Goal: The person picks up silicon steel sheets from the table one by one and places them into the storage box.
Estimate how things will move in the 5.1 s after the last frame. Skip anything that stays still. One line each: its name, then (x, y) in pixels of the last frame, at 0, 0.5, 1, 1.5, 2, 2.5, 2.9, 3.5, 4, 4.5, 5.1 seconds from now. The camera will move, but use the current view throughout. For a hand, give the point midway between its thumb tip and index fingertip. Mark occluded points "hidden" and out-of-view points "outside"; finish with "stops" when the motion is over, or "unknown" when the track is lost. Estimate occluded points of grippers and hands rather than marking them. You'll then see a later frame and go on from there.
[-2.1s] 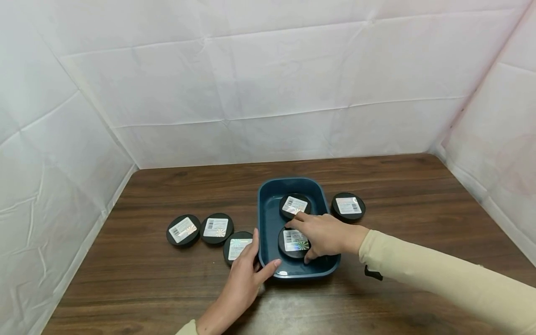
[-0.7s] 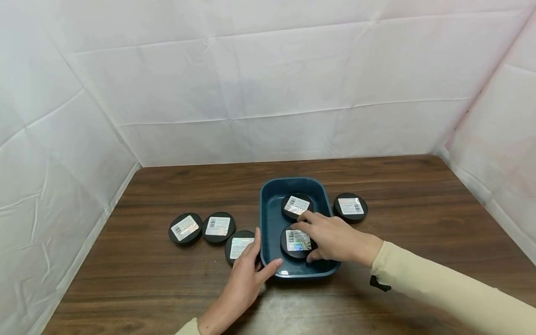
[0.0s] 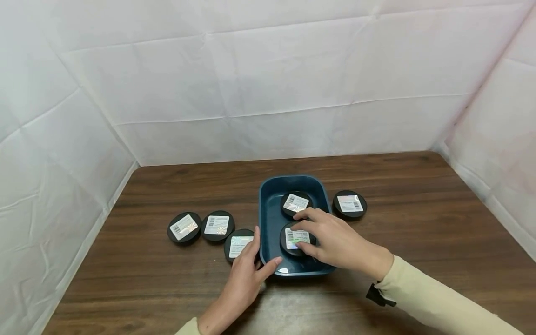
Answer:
right hand: (296, 235) (294, 234) (297, 227) (309, 215) (314, 207) (319, 204) (326, 198) (333, 194) (335, 194) (339, 195) (342, 197)

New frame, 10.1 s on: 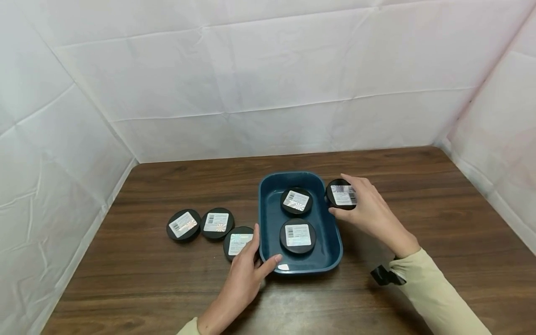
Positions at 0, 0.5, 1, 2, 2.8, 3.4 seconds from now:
black round disc with white label: (343, 195) (335, 196) (330, 192) (314, 192) (307, 193) (305, 194)
right hand: (336, 190) (327, 191) (323, 188) (308, 191) (302, 191) (299, 191)

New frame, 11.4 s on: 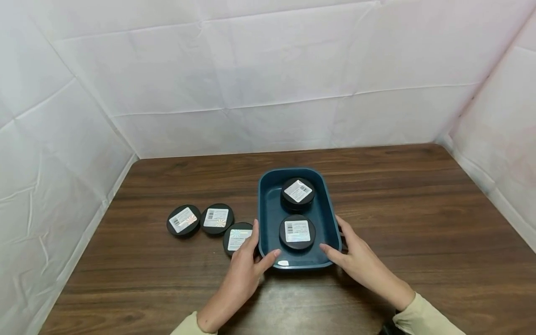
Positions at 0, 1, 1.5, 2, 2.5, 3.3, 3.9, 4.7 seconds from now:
left hand: (270, 231) (270, 233) (269, 241) (265, 255) (244, 243) (244, 241) (246, 239) (248, 236)

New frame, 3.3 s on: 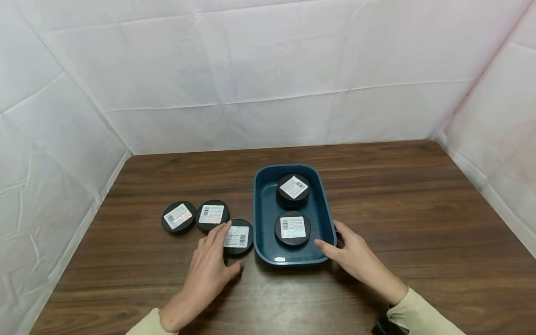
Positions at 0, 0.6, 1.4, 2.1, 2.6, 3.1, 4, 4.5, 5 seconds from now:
black round disc with white label: (236, 237) (236, 237) (236, 237) (237, 236) (237, 238) (236, 236) (232, 230) (232, 226) (232, 222)
left hand: (240, 238) (241, 236) (244, 233) (244, 234) (244, 235) (243, 236) (237, 229) (238, 226) (239, 223)

